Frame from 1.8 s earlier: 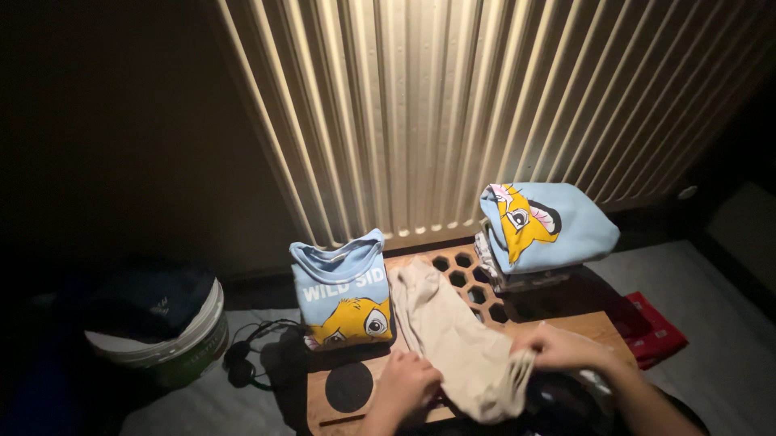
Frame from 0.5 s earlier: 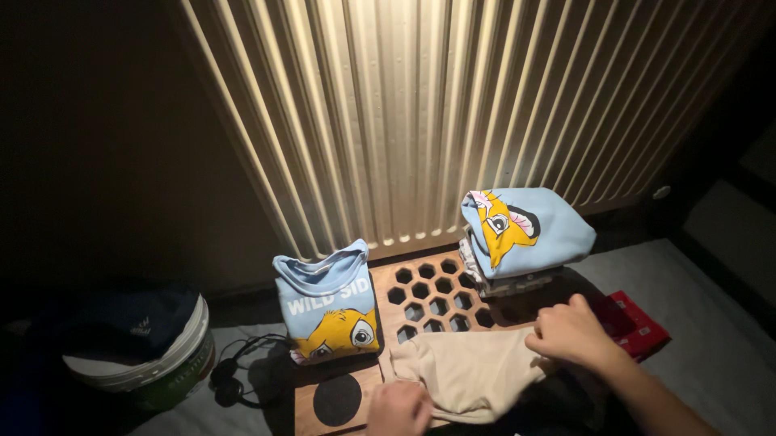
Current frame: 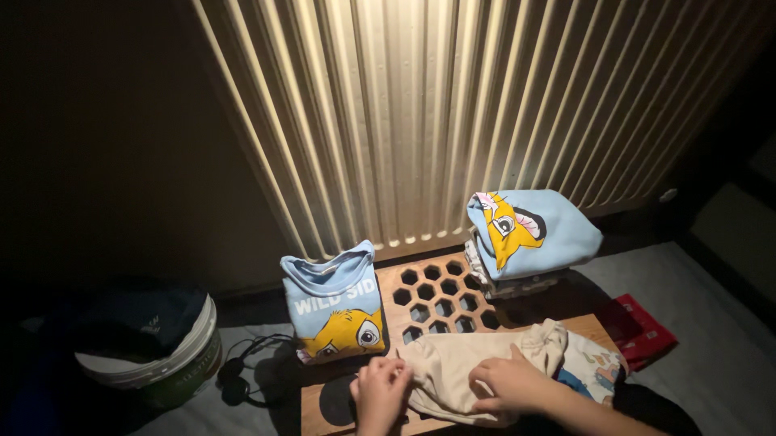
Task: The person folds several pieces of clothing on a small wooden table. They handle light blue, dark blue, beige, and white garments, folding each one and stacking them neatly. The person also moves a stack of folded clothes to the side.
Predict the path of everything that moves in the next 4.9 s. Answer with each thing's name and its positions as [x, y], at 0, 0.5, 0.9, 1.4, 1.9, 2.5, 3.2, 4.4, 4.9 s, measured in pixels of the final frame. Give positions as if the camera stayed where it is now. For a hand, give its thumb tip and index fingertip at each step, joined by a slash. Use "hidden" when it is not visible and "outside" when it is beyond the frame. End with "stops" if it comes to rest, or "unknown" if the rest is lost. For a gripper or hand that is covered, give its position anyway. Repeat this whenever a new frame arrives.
beige baby pants: [475, 367] [464, 367] [460, 366] [457, 364] [432, 377] [412, 374] [407, 379] [390, 388] [390, 388]
left hand: [410, 370]/[403, 368] [402, 393]/[390, 371] [398, 388]/[402, 379] [414, 405]/[414, 391] [385, 422]/[362, 375] [432, 432]/[428, 409] [406, 389]/[393, 359] [379, 427]/[381, 417] outside
right hand: [483, 408]/[485, 390] [480, 412]/[480, 401] [484, 411]/[479, 404] [474, 415]/[475, 411] [479, 389]/[471, 358] [455, 383]/[445, 351] [413, 386]/[411, 352] outside outside

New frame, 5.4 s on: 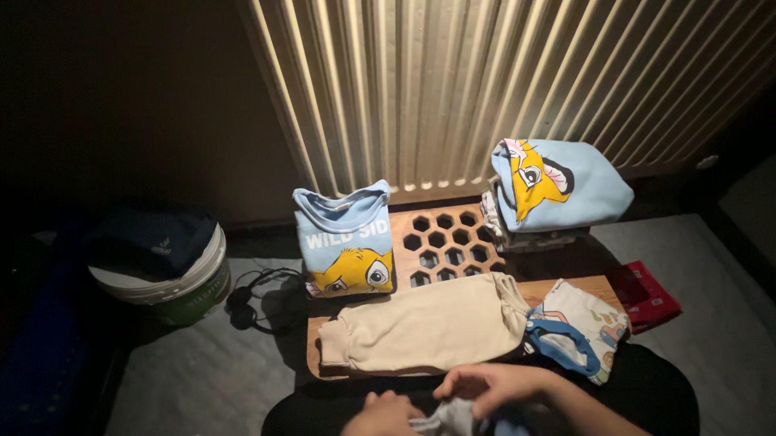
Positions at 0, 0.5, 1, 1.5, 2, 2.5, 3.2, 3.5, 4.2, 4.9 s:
gray dinosaur-print garment: [446, 419] [459, 413] [464, 346] [471, 337] [449, 339] [406, 346] [395, 348] [393, 347] [394, 349] [418, 355]
left hand: outside/[423, 423] [441, 414]/[436, 408] [413, 363]/[410, 336] [442, 388]/[426, 341] [449, 381]/[407, 323] [396, 365]/[394, 354] outside outside [348, 325]/[314, 299] [344, 369]/[321, 341]
right hand: [479, 417]/[450, 392] outside/[465, 421] [488, 344]/[473, 336] [496, 308]/[475, 304] [465, 355]/[446, 328] [453, 375]/[432, 344] [465, 393]/[454, 349] [471, 392]/[461, 358] [466, 413]/[458, 387] [484, 354]/[478, 333]

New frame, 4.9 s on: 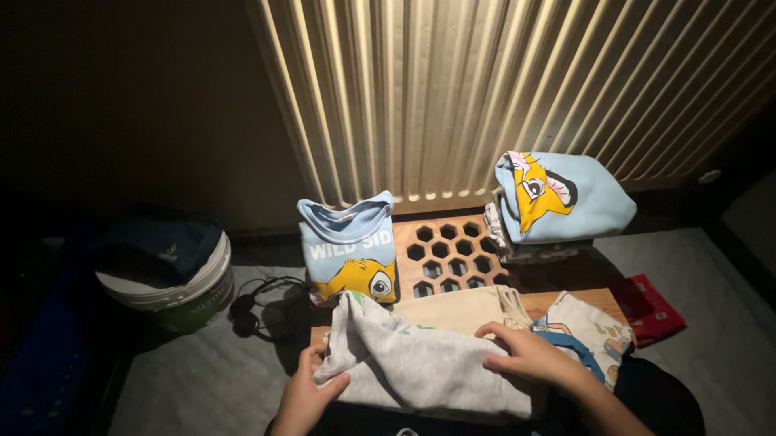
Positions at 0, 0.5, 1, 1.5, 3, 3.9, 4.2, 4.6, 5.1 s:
gray dinosaur-print garment: [418, 363] [419, 365] [419, 365] [424, 376] [417, 379] [422, 387] [395, 408] [429, 419] [441, 435]
light blue WILD SIDE lion shirt: [349, 251] [349, 251] [349, 251] [349, 251] [325, 240] [336, 251] [339, 248] [342, 259] [342, 259]
folded navy garment: hidden hidden hidden hidden [365, 234] [380, 245] [392, 250] stops
left hand: [345, 377]/[321, 348] [346, 377]/[324, 347] [347, 376]/[324, 347] [348, 383]/[328, 343] [356, 277]/[314, 238] [379, 291]/[338, 244] [379, 292]/[339, 245] [434, 414]/[430, 357] outside
right hand: [485, 362]/[478, 341] [484, 363]/[478, 341] [483, 364]/[477, 341] [491, 373]/[476, 353] [489, 381]/[474, 355] [487, 400]/[459, 358] outside [500, 414]/[478, 393] [512, 408]/[493, 381]

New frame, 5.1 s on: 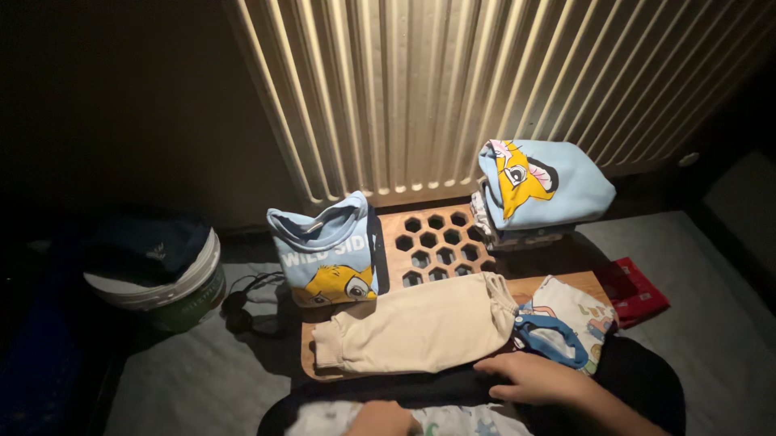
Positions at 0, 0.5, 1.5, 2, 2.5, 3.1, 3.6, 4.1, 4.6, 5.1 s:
gray dinosaur-print garment: [430, 423] [415, 407] [393, 396] [390, 411] [398, 410] [409, 409] [411, 411] [400, 405] [405, 390] [405, 388]
left hand: outside [383, 403]/[389, 384] outside/[377, 418] outside/[359, 387] [384, 366]/[378, 332] [379, 409]/[374, 374] outside/[378, 390] [368, 409]/[375, 382] [449, 429]/[457, 414] outside/[422, 395]
right hand: [496, 394]/[478, 368] outside [435, 359]/[424, 341] [448, 414]/[426, 395] unknown

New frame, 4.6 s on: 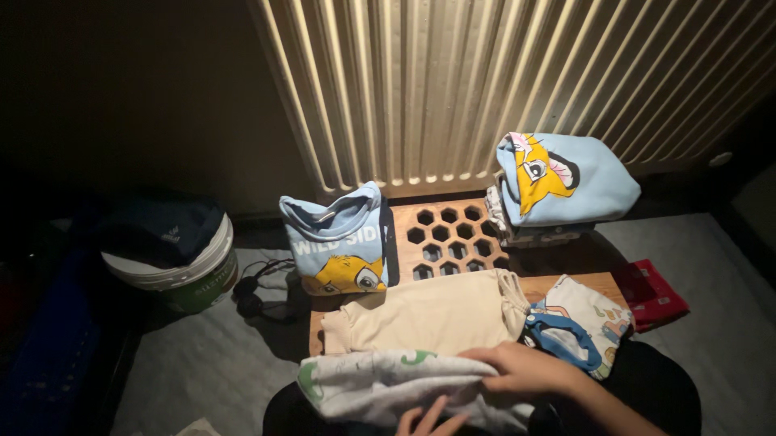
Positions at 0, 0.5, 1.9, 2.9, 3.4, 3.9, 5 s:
gray dinosaur-print garment: [410, 385] [411, 383] [410, 390] [418, 382] [423, 378] [423, 378] [414, 368]
turquoise garment: hidden hidden hidden outside outside outside [393, 421]
left hand: [453, 425]/[461, 410] [411, 434]/[427, 391] [362, 343]/[349, 302] outside outside/[344, 435] outside [368, 380]/[364, 358]
right hand: [489, 386]/[458, 364] [483, 381]/[460, 359] [471, 395]/[446, 370] outside outside outside/[491, 433] [466, 379]/[452, 356]

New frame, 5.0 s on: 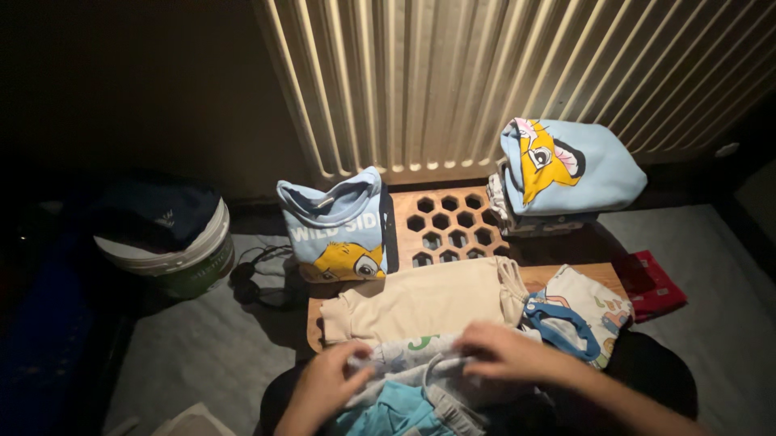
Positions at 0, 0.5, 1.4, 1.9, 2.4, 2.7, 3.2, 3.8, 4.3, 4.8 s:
gray dinosaur-print garment: [418, 361] [452, 343] [452, 343] [452, 343] [452, 343] [452, 343] [452, 343] [452, 343] [452, 343] [449, 373]
light blue WILD SIDE lion shirt: [336, 230] [334, 234] [341, 315] [346, 289] [340, 240] [342, 238] [355, 236] stops
folded navy garment: [388, 222] [388, 222] [388, 222] [366, 201] [444, 203] [449, 219] [461, 234] [444, 318] [443, 389] [452, 396]
left hand: [370, 371]/[366, 349] [324, 256]/[290, 242] [310, 325]/[319, 300] [332, 335]/[341, 326] [329, 233]/[296, 227] [324, 238]/[285, 218] [332, 240]/[313, 220] [371, 267]/[362, 235] [385, 322]/[385, 307] [407, 383]/[405, 358]
right hand: [468, 371]/[454, 348] [394, 288]/[387, 256] [372, 269]/[345, 242] [399, 221]/[398, 193] [474, 225]/[469, 196] [481, 240]/[476, 212] [496, 254]/[491, 225] [491, 334]/[476, 304] [505, 411]/[480, 397] [501, 360]/[490, 331]

